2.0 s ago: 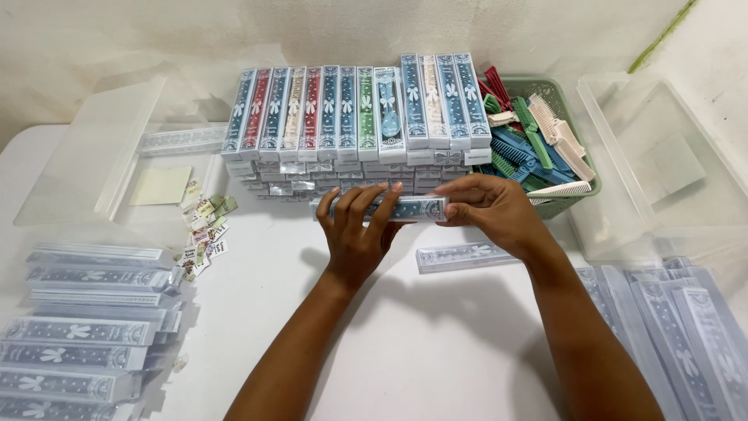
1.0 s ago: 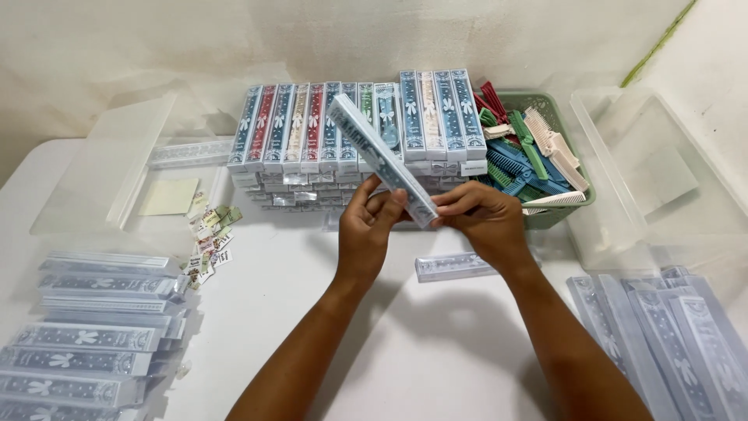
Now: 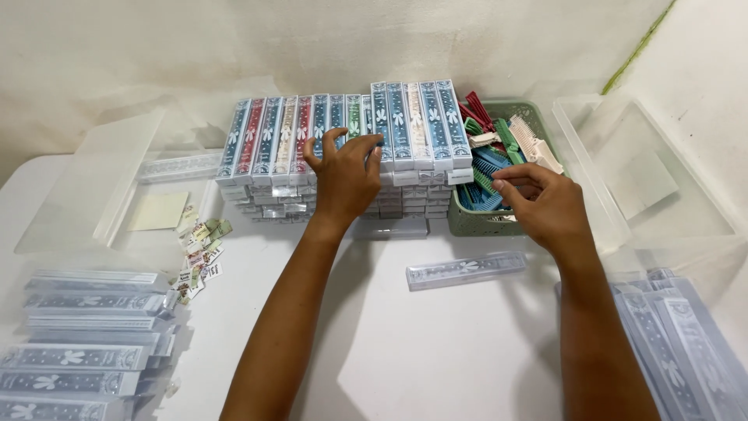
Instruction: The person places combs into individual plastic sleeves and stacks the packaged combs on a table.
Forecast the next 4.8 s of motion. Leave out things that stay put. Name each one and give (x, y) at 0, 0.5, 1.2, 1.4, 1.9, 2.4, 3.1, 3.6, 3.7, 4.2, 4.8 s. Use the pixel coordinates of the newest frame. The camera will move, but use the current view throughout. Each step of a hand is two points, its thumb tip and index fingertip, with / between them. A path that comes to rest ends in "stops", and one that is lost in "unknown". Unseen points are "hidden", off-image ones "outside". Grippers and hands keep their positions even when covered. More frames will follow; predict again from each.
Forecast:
clear printed plastic sleeve: (376, 229) (376, 229) (377, 232) (380, 239) (391, 195) (368, 226) (361, 216) (365, 222) (366, 221) (362, 220) (350, 224)
blue plastic comb: hidden hidden hidden hidden hidden hidden hidden hidden hidden (508, 149) (482, 186)
left hand: (378, 151)/(380, 141) (376, 197)/(381, 189) (388, 238)/(388, 217) (385, 240)/(388, 240) (372, 225)/(347, 196) (365, 237)/(362, 198) (360, 239)/(351, 204) (367, 239)/(362, 206) (366, 238)/(361, 205) (359, 235)/(359, 197) (374, 228)/(357, 198)
right hand: (495, 185)/(497, 176) (497, 185)/(502, 182) (491, 180)/(493, 177) (436, 238)/(428, 220) (423, 250)/(428, 229) (463, 185)/(462, 174) (499, 181)/(509, 170) (494, 189)/(511, 172) (500, 183)/(512, 170) (505, 159)/(521, 143) (478, 202)/(481, 179)

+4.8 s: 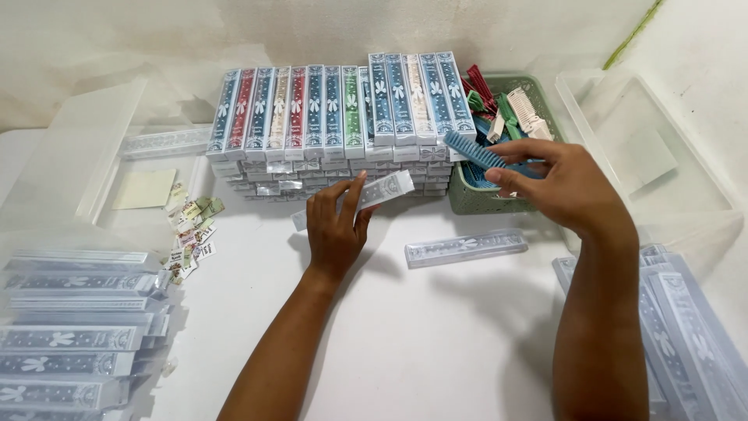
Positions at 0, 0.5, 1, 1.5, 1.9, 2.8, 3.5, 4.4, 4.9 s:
clear printed plastic sleeve: (356, 200) (353, 205) (348, 206) (347, 208) (353, 211) (354, 208) (365, 214) stops
blue plastic comb: (493, 161) (467, 189) (445, 204) (446, 200) (417, 209) (418, 204) (379, 211) (360, 212) (360, 212)
left hand: (379, 205)/(362, 173) (371, 207)/(360, 191) (366, 210)/(358, 192) (366, 211)/(362, 196) (380, 217)/(383, 197) (383, 213)/(384, 190) (390, 219)/(387, 195) (384, 211)/(383, 189) (382, 210)/(382, 187)
right hand: (489, 177)/(491, 154) (464, 208)/(460, 184) (451, 219)/(433, 196) (456, 215)/(436, 191) (437, 221)/(426, 194) (464, 199)/(475, 194) (431, 206)/(441, 199) (425, 194)/(425, 192) (436, 185)/(432, 168)

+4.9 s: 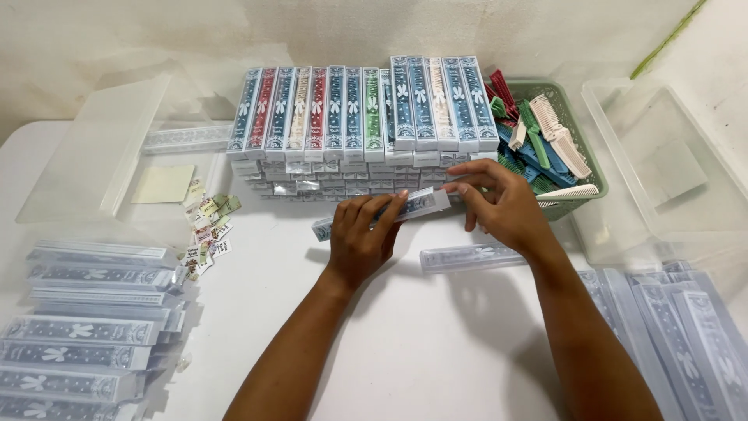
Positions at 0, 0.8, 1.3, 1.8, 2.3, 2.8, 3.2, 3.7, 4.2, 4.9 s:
clear printed plastic sleeve: (381, 214) (378, 207) (378, 180) (389, 137) (437, 173) (441, 172) (456, 180) (481, 178) (483, 174) (405, 149)
blue plastic comb: (379, 215) (377, 207) (378, 180) (386, 137) (437, 173) (441, 171) (456, 179) (481, 178) (483, 174) (405, 149)
left hand: (402, 214)/(403, 192) (394, 210)/(395, 192) (401, 212)/(386, 204) (425, 223)/(405, 188) (390, 211)/(395, 186) (396, 209)/(376, 198) (407, 226)/(413, 197) (435, 243)/(446, 230) (423, 232)/(439, 224) (420, 208)/(401, 170)
right hand: (458, 191)/(454, 174) (437, 203)/(430, 194) (443, 212)/(434, 197) (426, 219)/(426, 211) (463, 180)/(491, 139) (501, 147)/(506, 135) (511, 148)/(505, 140) (524, 152)/(520, 118) (548, 133)/(555, 97) (428, 207)/(447, 180)

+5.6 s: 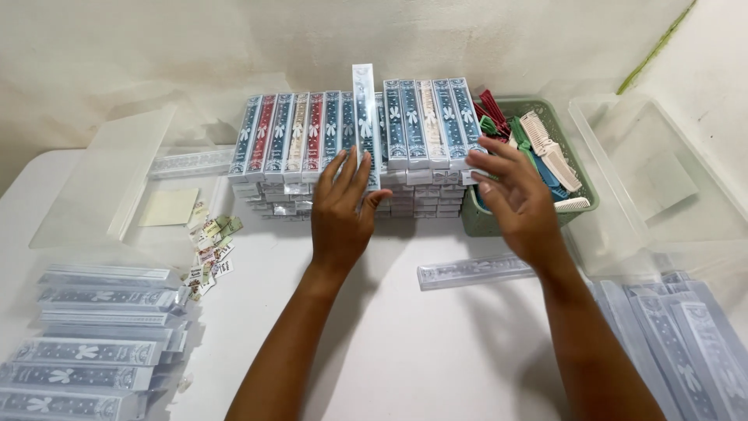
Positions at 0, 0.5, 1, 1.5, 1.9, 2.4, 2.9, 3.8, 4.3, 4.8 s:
clear printed plastic sleeve: (477, 272) (477, 272) (485, 267) (448, 243) (439, 221) (413, 208) (407, 209) (381, 208) (379, 212) (371, 217)
green plastic comb: (524, 145) (524, 145) (524, 145) (524, 145) (524, 145) (572, 140) (541, 159) (520, 167) (518, 164) (506, 181)
left hand: (389, 192)/(369, 157) (388, 165)/(375, 151) (449, 253)/(445, 234) (404, 253)/(406, 234) (410, 251)/(398, 227) (390, 240)/(380, 218) (378, 234)/(371, 210) (364, 229)/(358, 207) (375, 228)/(360, 206) (358, 225)/(361, 203)
right hand: (483, 186)/(474, 155) (556, 158)/(550, 151) (551, 166)/(548, 163) (555, 173)/(555, 163) (528, 189)/(543, 171) (643, 133)/(644, 125) (612, 135)/(599, 132) (586, 143)/(573, 139) (585, 140)/(573, 135) (567, 148)/(553, 143)

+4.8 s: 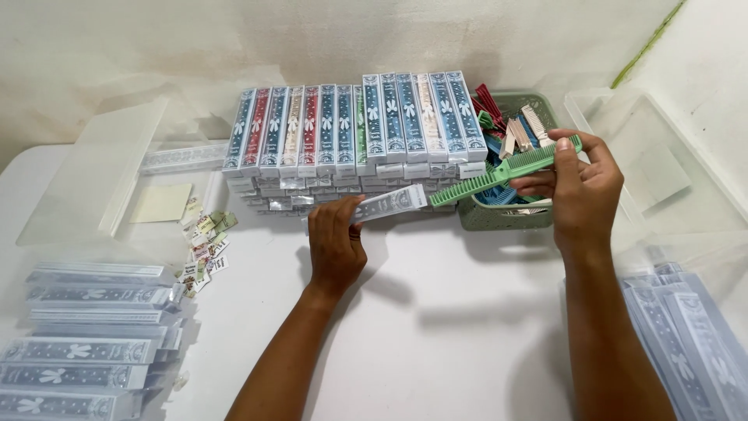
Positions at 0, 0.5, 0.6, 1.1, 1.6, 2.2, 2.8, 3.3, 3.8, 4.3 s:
clear printed plastic sleeve: (369, 209) (361, 212) (357, 210) (347, 218) (346, 232) (347, 230) (335, 229) (330, 228) (344, 232) (350, 229)
green plastic comb: (505, 172) (499, 170) (505, 167) (500, 179) (489, 170) (461, 198) (449, 195) (448, 195) (395, 223) (398, 217)
left hand: (357, 217)/(359, 195) (388, 220)/(384, 194) (372, 213)/(375, 192) (381, 216)/(387, 195) (394, 229)/(387, 205) (394, 237)/(386, 215) (383, 228)/(372, 208) (399, 229)/(378, 199) (413, 237)/(398, 204) (404, 230)/(397, 201)
right hand: (565, 138)/(551, 133) (556, 140)/(547, 137) (566, 137)/(555, 135) (550, 141)/(539, 139) (552, 145)/(538, 149) (524, 167)/(510, 165) (489, 171)/(486, 168) (485, 178)/(481, 178) (428, 216)/(434, 216) (445, 207)/(442, 205)

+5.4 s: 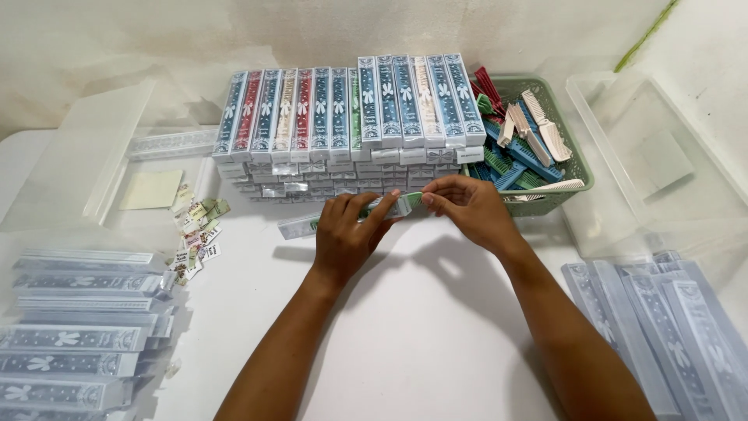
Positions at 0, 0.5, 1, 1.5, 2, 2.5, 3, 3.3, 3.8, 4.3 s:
green plastic comb: (362, 214) (357, 218) (353, 219) (349, 222) (346, 224) stops
left hand: (398, 218)/(397, 190) (400, 218)/(399, 191) (399, 216)/(401, 192) (403, 221)/(404, 197) (403, 224)/(400, 195) (399, 223)/(395, 194) (394, 217)/(392, 194) (390, 217)/(379, 191) (394, 220)/(386, 195) (399, 222)/(397, 201)
right hand: (426, 200)/(425, 194) (420, 205)/(423, 203) (425, 205)/(421, 209) (419, 204)/(434, 224) (432, 187)/(419, 219) (431, 195)/(407, 208) (430, 191)/(417, 201) (414, 206)/(411, 199) (407, 216)/(409, 206) (411, 217)/(407, 197)

